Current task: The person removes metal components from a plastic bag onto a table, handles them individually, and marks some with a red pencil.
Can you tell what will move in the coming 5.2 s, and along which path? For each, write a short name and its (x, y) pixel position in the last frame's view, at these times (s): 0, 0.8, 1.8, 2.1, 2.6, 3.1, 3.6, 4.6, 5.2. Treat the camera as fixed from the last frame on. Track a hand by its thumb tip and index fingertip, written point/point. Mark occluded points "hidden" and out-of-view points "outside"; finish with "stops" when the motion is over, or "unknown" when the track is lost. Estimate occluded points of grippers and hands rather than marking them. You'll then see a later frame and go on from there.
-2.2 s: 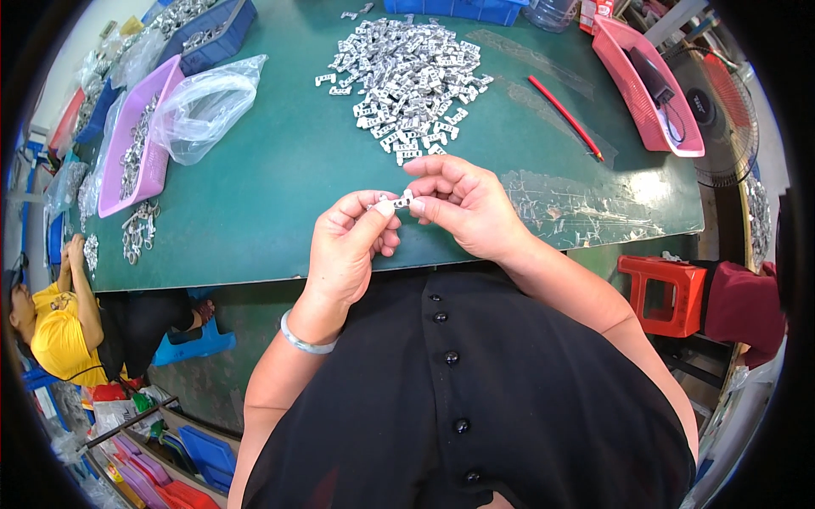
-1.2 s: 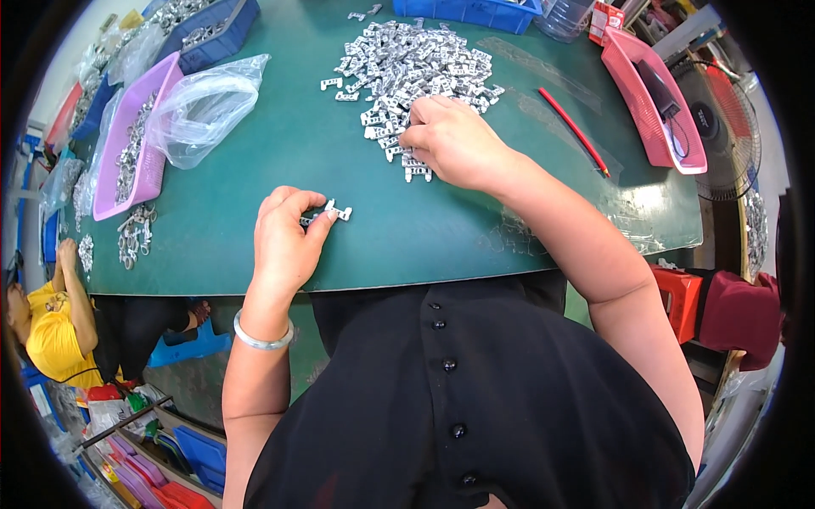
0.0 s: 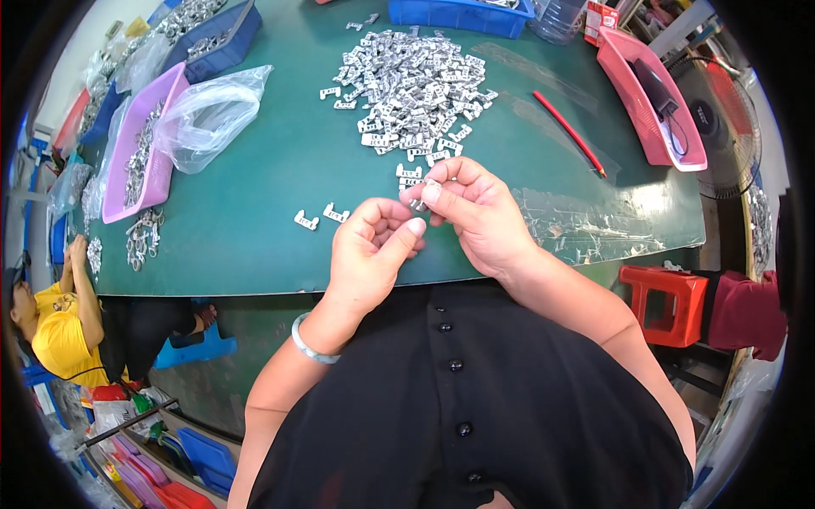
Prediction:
small metal bracket: (419, 202) (414, 202) (412, 199) (412, 200) (412, 205) (413, 207) (411, 208) (385, 213) (383, 213)
left hand: (415, 221)/(411, 214) (390, 206)/(402, 213) (389, 204)/(399, 206) (388, 205)/(398, 207) (391, 208)/(401, 216) (394, 208)/(400, 212) (384, 214)/(395, 210) (386, 216)/(402, 223) (395, 222)/(399, 237)
right hand: (429, 191)/(428, 181) (440, 197)/(425, 190) (438, 193)/(426, 193) (438, 195)/(426, 194) (437, 198)/(426, 202) (436, 200)/(428, 203) (437, 201)/(428, 203) (410, 230)/(397, 205) (417, 230)/(403, 211)

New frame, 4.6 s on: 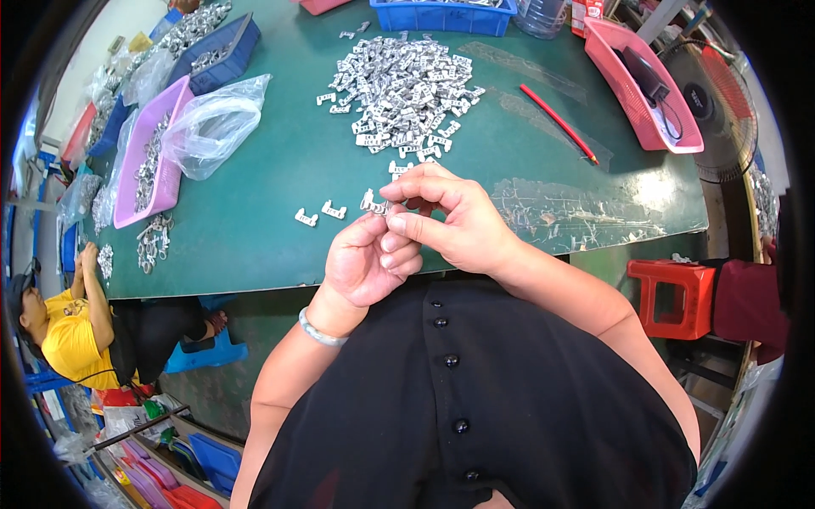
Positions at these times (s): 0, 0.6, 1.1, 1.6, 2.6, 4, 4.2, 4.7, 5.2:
red pencil: (560, 122) (560, 122) (560, 122) (553, 115) (505, 136) (449, 167) (444, 180) (462, 172) (452, 182)
small metal bracket: (376, 205) (373, 205) (326, 235) (283, 265) hidden (357, 219) (384, 238) (387, 233) (259, 276)
small metal bracket: hidden hidden (434, 168) (434, 168) (434, 168) hidden (417, 185) (407, 192) (401, 206)
left hand: (378, 208)/(392, 214) (386, 214)/(389, 227) (305, 232)/(316, 235) (264, 264)/(269, 268) (395, 188)/(388, 168) (387, 211)/(383, 201) (396, 203)/(403, 206) (388, 196)/(401, 193) (382, 217)/(391, 207)
right hand: (399, 220)/(386, 197) (405, 218)/(392, 201) (468, 185)/(462, 169) (560, 129)/(560, 119) (503, 154)/(501, 142) (448, 186)/(443, 176) (443, 196)/(441, 183) (440, 187)/(434, 179) (420, 203)/(417, 201)

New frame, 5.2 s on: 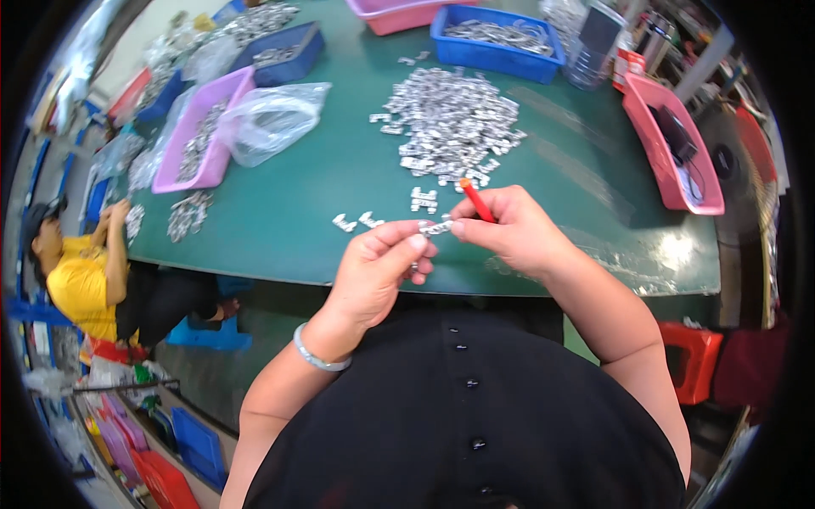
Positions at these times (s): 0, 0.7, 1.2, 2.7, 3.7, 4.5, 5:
red pencil: (486, 214) (192, 209) (111, 209) (112, 224) (165, 216) (126, 213) (125, 215)
small metal bracket: (292, 265) (168, 279) (80, 323) (110, 228) (140, 248) (126, 237) (125, 236)
small metal bracket: (437, 228) (170, 234) (105, 223) (113, 213) (160, 219) (125, 223) (124, 222)
left hand: (418, 235)/(427, 228) (159, 277)/(166, 257) (74, 324)/(78, 303) (107, 227)/(113, 214) (139, 237)/(146, 233) (124, 226)/(131, 219) (124, 225)/(129, 217)
right hand: (454, 228)/(451, 227) (181, 232)/(190, 235) (109, 217)/(113, 215) (109, 226)/(112, 229) (163, 221)/(166, 214) (127, 216)/(124, 217) (122, 220)/(124, 215)

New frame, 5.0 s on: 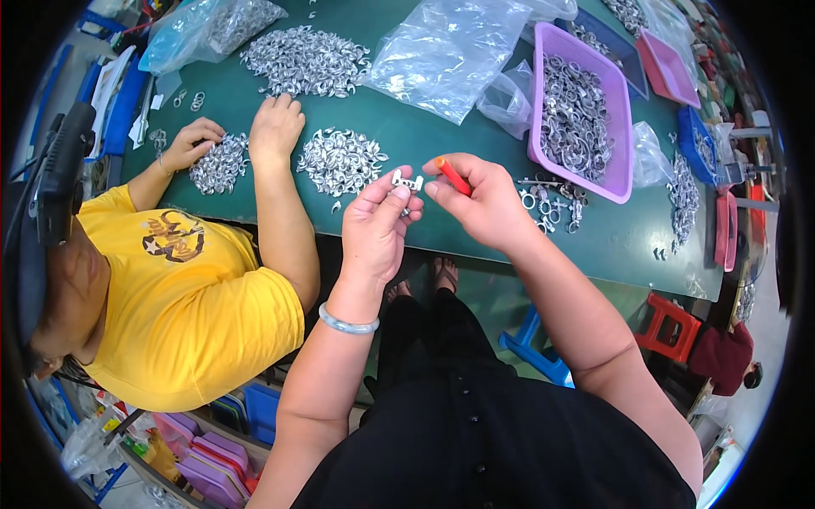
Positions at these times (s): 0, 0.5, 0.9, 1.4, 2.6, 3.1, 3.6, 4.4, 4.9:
red pencil: (458, 182) (466, 183) (463, 180) (457, 168) (486, 186) (466, 191) (451, 178) (430, 169) (425, 163)
small metal bracket: (405, 213) (411, 215) (409, 217) (403, 205) (411, 215) (414, 190) (403, 185) (387, 181) (385, 177)
small metal bracket: (407, 182) (414, 182) (410, 180) (404, 165) (406, 179) (379, 171) hidden hidden hidden
left hand: (401, 189)/(406, 170) (409, 192)/(412, 173) (407, 190)/(415, 178) (398, 179)/(407, 170) (393, 187)/(405, 175) (372, 181)/(377, 164) (402, 200)/(405, 192) (388, 194)/(393, 190) (385, 189)/(391, 186)
right hand: (436, 186)/(427, 173) (432, 181)/(428, 182) (429, 178)/(428, 184) (423, 164)/(422, 170) (449, 188)/(453, 192) (431, 192)/(430, 197) (420, 188)/(420, 193) (404, 184)/(404, 189) (397, 178)/(400, 183)

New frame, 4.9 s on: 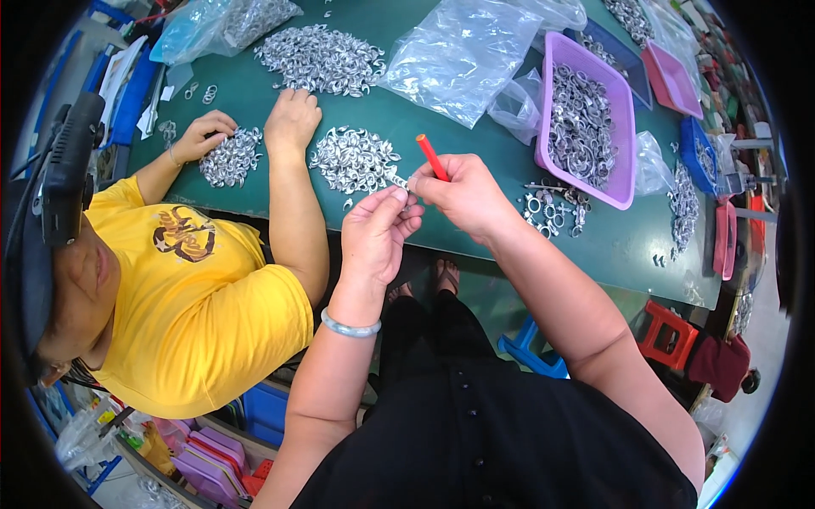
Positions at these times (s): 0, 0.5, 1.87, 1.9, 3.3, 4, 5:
red pencil: (438, 168) (441, 171) (463, 185) (463, 186) (511, 183) (584, 196) (664, 345)
small metal bracket: (399, 181) (401, 182) (430, 208) (431, 210) (430, 242) (457, 261) (498, 333)
small metal bracket: hidden hidden (405, 194) (406, 193) (431, 199) (465, 214) (535, 307)
left hand: (398, 192)/(403, 189) (395, 194)/(404, 191) (414, 202)/(403, 171) (414, 202)/(403, 170) (433, 201)/(424, 179) (467, 215)/(463, 194) (539, 320)/(533, 259)
right hand: (411, 182)/(413, 187) (414, 184)/(418, 189) (443, 208)/(446, 213) (442, 210)/(446, 214) (517, 186)/(506, 159) (624, 164)/(556, 177) (636, 344)/(632, 340)

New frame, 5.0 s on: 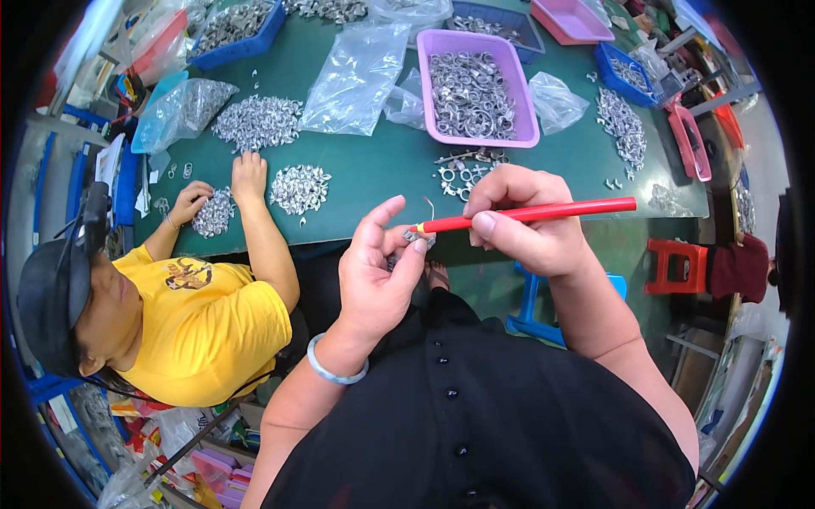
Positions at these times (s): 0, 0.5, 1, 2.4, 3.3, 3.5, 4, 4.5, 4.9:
red pencil: (525, 214) (544, 240) (544, 228) (580, 283) (666, 286) (689, 283) (690, 274) (693, 215) (682, 187)
small metal bracket: (391, 262) (402, 274) (404, 281) hidden (649, 263) (677, 264) (687, 256) (680, 197) (667, 167)
small metal bracket: (415, 235) (428, 246) (428, 254) (426, 261) (651, 231) (663, 241) (673, 242) (671, 182) (657, 152)
left hand: (421, 243)/(400, 200) (435, 256)/(415, 208) (436, 264)/(415, 214) (426, 271)/(418, 226) (652, 233)/(651, 219) (665, 242)/(663, 227) (677, 247)/(672, 229) (675, 192)/(671, 171) (662, 162)/(656, 141)
right hand: (479, 220)/(484, 221) (493, 246)/(497, 242) (494, 225)/(495, 221) (538, 258)/(525, 239) (653, 273)/(664, 253) (678, 274)/(689, 251) (682, 262)/(698, 253) (682, 209)/(699, 196) (674, 177)/(683, 163)

